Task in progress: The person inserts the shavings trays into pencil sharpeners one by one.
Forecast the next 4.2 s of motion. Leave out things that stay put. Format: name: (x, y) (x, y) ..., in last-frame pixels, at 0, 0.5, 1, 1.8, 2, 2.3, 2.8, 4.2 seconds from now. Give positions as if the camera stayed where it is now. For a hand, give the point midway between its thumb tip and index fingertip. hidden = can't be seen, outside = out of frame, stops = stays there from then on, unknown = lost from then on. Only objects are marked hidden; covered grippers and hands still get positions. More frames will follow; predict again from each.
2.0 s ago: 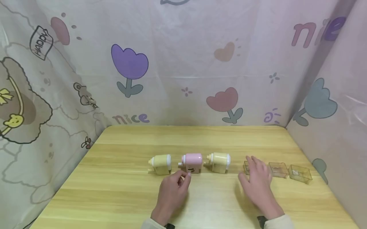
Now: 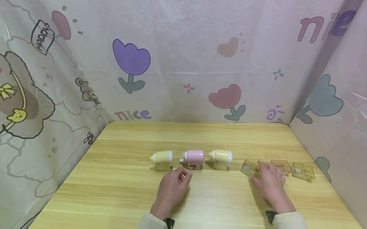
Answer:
clear yellow shavings tray: (251, 169) (249, 169) (248, 171) (242, 176) (240, 177) (238, 179) stops
left hand: (186, 177) (186, 177) (184, 176) (181, 176) (181, 176) (178, 173) (163, 163) (159, 163)
right hand: (253, 171) (250, 173) (249, 173) (242, 179) (241, 180) (238, 182) stops

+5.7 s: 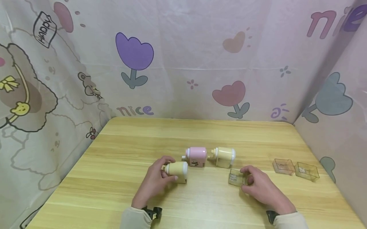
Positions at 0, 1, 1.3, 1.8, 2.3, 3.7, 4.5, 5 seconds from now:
yellow bottle-shaped pencil sharpener: (177, 171) (184, 173) stops
clear yellow shavings tray: (238, 177) (236, 179) (232, 181) (222, 182) (212, 178) (202, 178) (199, 177) (199, 177)
left hand: (171, 172) (178, 173) stops
right hand: (239, 181) (236, 183) (232, 184) (223, 185) (213, 179) (203, 179) (198, 179) (197, 179)

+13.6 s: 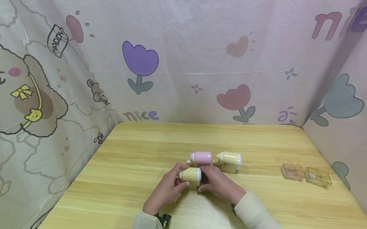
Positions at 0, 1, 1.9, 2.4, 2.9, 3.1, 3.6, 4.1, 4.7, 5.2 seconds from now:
yellow bottle-shaped pencil sharpener: (190, 177) (190, 177) (184, 175) (173, 164) stops
clear pink shavings tray: (292, 172) (292, 172) (292, 172) (292, 172) (292, 172) (292, 172) (292, 172) (292, 172) (287, 172) (285, 173)
left hand: (186, 178) (185, 178) (178, 177) (167, 165) (164, 160) (160, 155) (180, 169) (187, 176) (188, 177) (188, 179)
right hand: (193, 183) (192, 183) (195, 184) (204, 187) (206, 187) (216, 181) (268, 153) (283, 164) (291, 172) (288, 172)

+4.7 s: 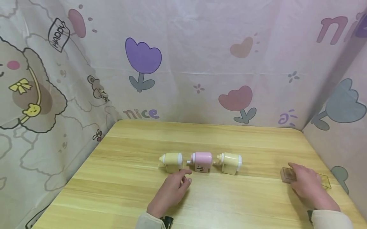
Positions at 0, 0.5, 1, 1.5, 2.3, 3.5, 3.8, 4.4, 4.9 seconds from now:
pink bottle-shaped pencil sharpener: (202, 162) (202, 162) (202, 162) (202, 162) (202, 162) (202, 162) (202, 162) (205, 161) (205, 169)
clear pink shavings tray: (289, 175) (286, 176) (276, 175) (264, 181) (240, 191) (220, 184) stops
left hand: (188, 178) (189, 180) (189, 181) (190, 182) (191, 182) (199, 165) (200, 162) (198, 161) (197, 169)
right hand: (291, 175) (289, 175) (274, 176) (262, 184) (237, 194) (221, 187) stops

